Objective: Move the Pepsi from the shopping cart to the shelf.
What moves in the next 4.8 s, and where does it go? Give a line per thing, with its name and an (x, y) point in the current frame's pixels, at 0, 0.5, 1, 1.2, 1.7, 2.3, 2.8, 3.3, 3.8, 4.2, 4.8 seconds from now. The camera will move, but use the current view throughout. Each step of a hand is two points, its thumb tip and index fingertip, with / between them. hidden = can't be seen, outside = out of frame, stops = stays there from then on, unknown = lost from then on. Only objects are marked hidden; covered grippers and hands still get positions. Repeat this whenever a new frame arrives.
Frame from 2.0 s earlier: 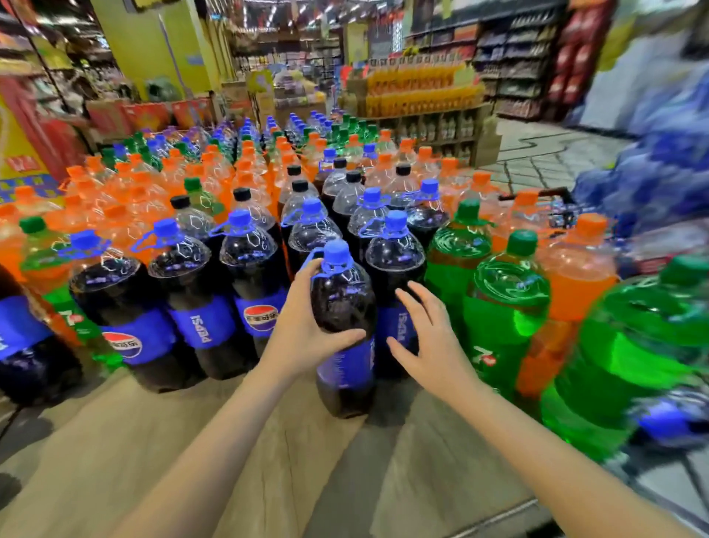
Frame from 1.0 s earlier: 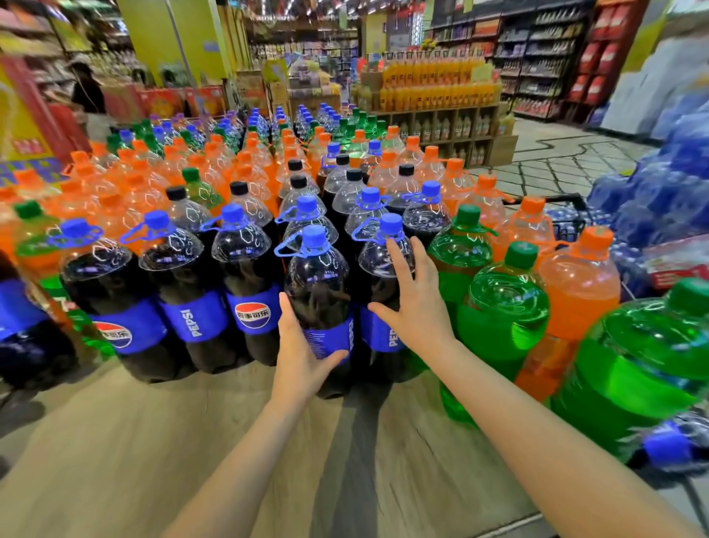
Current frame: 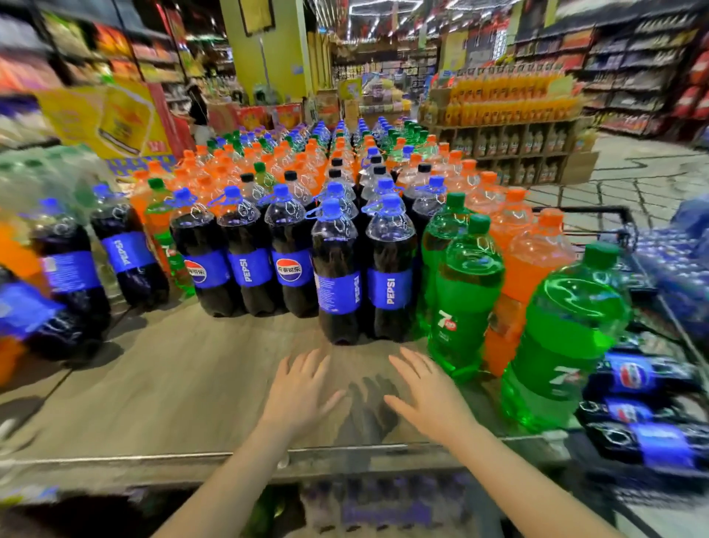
blue-label Pepsi bottle: hidden (602, 290) (602, 290) (602, 290) (602, 290) (602, 290) (602, 290) (590, 290) (590, 295) (627, 311) (706, 400)
left hand: (340, 393)/(322, 369) (394, 493)/(370, 454) outside/(572, 518) outside/(670, 524) outside/(697, 424) (665, 358)/(628, 346) (618, 321)/(586, 308) (575, 304)/(549, 274) (580, 307)/(550, 278) (626, 330)/(580, 293) outside/(652, 384)
right hand: (386, 395)/(391, 358) (487, 526)/(480, 456) outside outside outside outside (680, 306)/(663, 286) (620, 301)/(604, 271) (622, 308)/(601, 277) (678, 336)/(635, 301) outside/(688, 375)

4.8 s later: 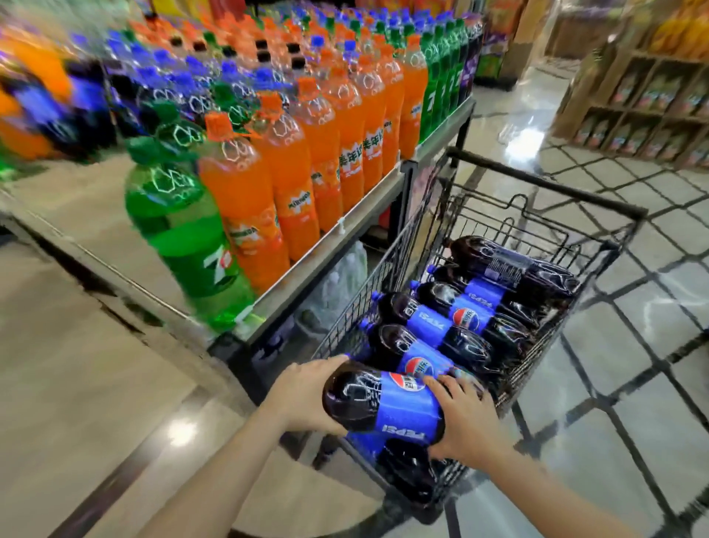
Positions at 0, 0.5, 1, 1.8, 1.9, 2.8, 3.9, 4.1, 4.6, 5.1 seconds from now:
blue-label Pepsi bottle: (393, 405) (235, 464) (122, 447) (62, 347) (55, 338) outside (104, 138) (112, 131) (112, 136) (121, 143)
left hand: (348, 432)/(350, 358) (168, 501)/(202, 404) (46, 491)/(87, 411) (6, 361)/(41, 316) (0, 350)/(38, 307) outside (68, 129)/(96, 99) (76, 121)/(93, 68) (82, 123)/(91, 63) (112, 171)/(111, 106)
right hand: (428, 463)/(425, 386) (249, 521)/(284, 428) (154, 484)/(172, 408) (79, 378)/(109, 328) (70, 369)/(103, 322) (1, 248)/(39, 200) (100, 166)/(136, 137) (107, 165)/(147, 144) (106, 166)/(143, 147) (135, 127)/(133, 82)

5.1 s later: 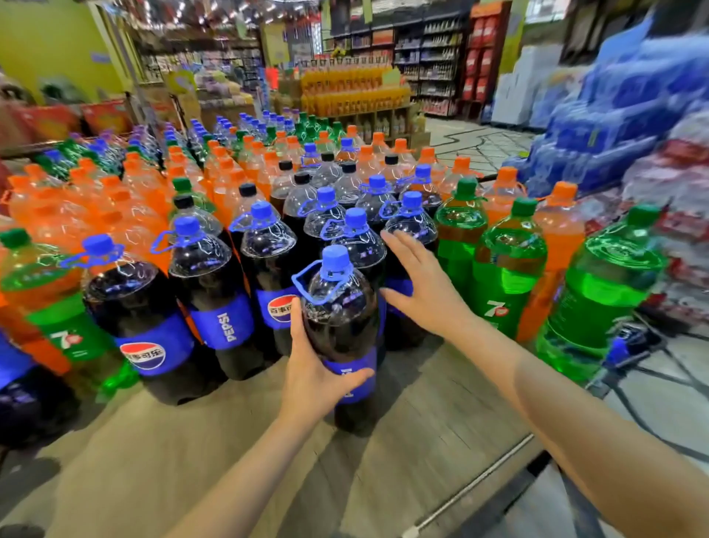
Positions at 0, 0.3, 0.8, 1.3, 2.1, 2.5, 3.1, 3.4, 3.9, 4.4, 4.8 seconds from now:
blue-label Pepsi bottle: (343, 338) (323, 332) (301, 315) (306, 322) stops
left hand: (372, 378)/(306, 301) (352, 360)/(277, 287) (327, 340)/(258, 278) (320, 401)/(288, 357) outside/(480, 499) (649, 530)/(590, 479) (707, 422)/(658, 398) (686, 393)/(649, 369) (696, 340)/(652, 340) (603, 294)/(576, 287) (531, 252)/(513, 244)
right hand: (381, 290)/(386, 231) (353, 279)/(353, 222) (351, 280)/(355, 227) (378, 389)/(391, 350) (638, 536)/(593, 485) outside/(683, 460) outside outside outside/(702, 300) (652, 283)/(630, 269) (579, 249)/(564, 237)

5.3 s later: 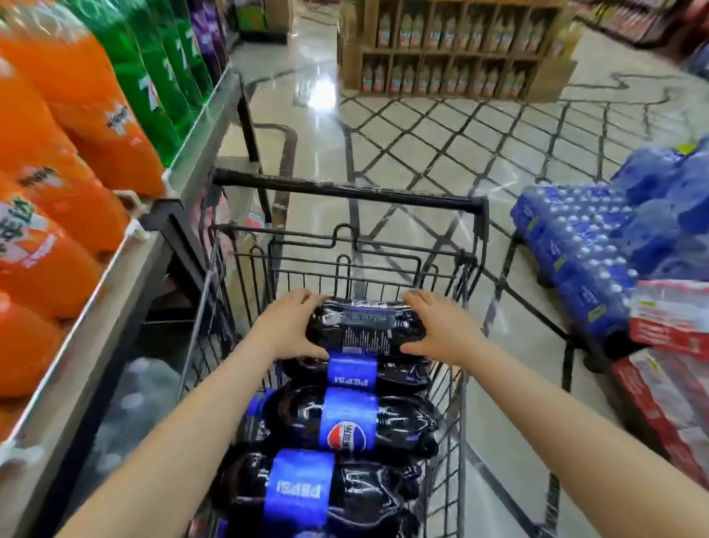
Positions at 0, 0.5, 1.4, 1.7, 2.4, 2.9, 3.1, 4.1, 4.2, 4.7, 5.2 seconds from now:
black-label Pepsi bottle: (366, 328) (361, 329) outside outside outside hidden hidden hidden hidden hidden outside
left hand: (329, 355)/(323, 292) (329, 358)/(325, 290) outside/(342, 466) outside unknown
right hand: (399, 345)/(401, 288) (400, 359)/(392, 294) outside/(462, 509) outside unknown

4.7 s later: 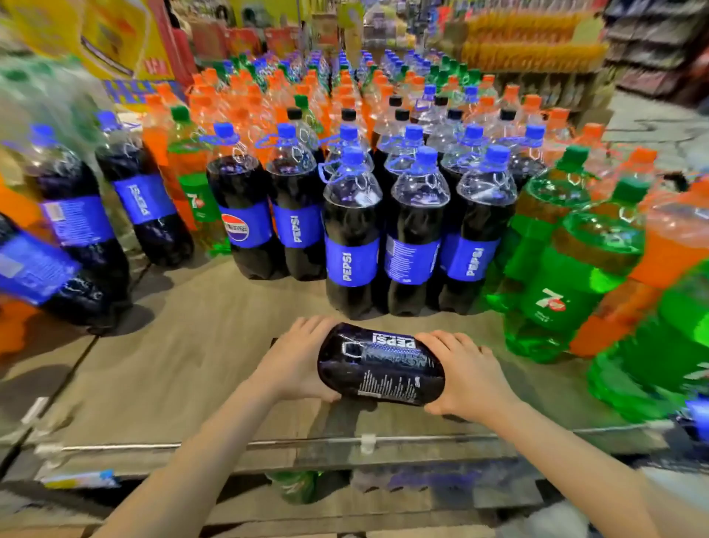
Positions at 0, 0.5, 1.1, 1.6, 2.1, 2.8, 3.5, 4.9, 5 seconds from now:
black-label Pepsi bottle: (380, 365) (280, 317) (210, 274) (242, 250) (280, 265) (291, 260) (291, 233) (291, 240) (291, 240)
left hand: (340, 395)/(344, 326) (241, 344)/(250, 279) (169, 280)/(210, 219) (237, 281)/(207, 195) (292, 289)/(265, 204) (313, 307)/(252, 239) (313, 278)/(256, 219) (327, 438)/(321, 383) (351, 473)/(340, 415)
right hand: (424, 409)/(415, 333) (318, 357)/(321, 294) (221, 321)/(252, 253) (240, 309)/(292, 255) (349, 295)/(374, 250) (340, 236)/(349, 179) (340, 239)/(348, 183) (388, 462)/(397, 403) (416, 492)/(423, 427)

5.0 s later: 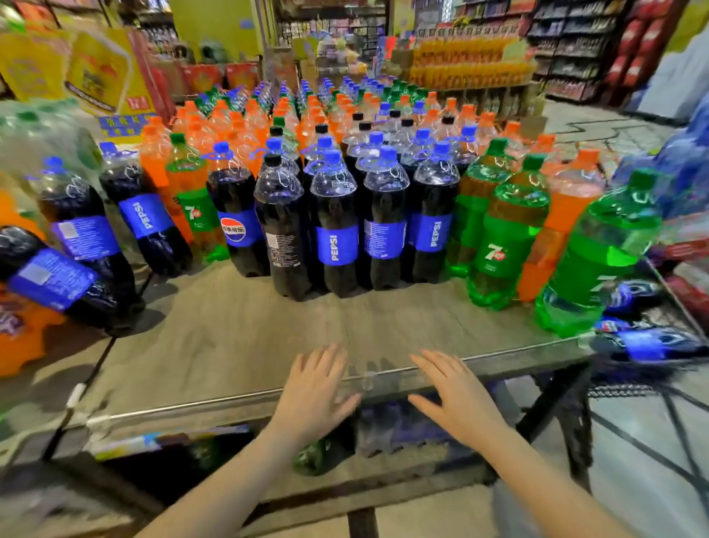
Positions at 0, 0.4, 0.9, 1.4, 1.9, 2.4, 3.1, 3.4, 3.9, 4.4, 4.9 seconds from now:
blue-label Pepsi bottle: (626, 296) (626, 296) (626, 296) (626, 296) (626, 296) (626, 296) (597, 303) (600, 302) (627, 299) (701, 333) (702, 390)
left hand: (358, 394)/(343, 358) (509, 474)/(477, 427) (627, 445)/(584, 404) (683, 359)/(645, 335) (683, 344)/(639, 335) (635, 315)/(600, 307) (582, 313)/(547, 290) (591, 310)/(553, 289) (632, 313)/(584, 283) outside/(653, 329) outside/(648, 389)
right hand: (409, 394)/(410, 354) (577, 475)/(550, 427) (687, 439)/(665, 393) outside outside/(703, 312) (680, 301)/(658, 281) (621, 310)/(598, 283) (636, 316)/(610, 295) (666, 317)/(629, 293) outside/(694, 319) outside/(695, 373)

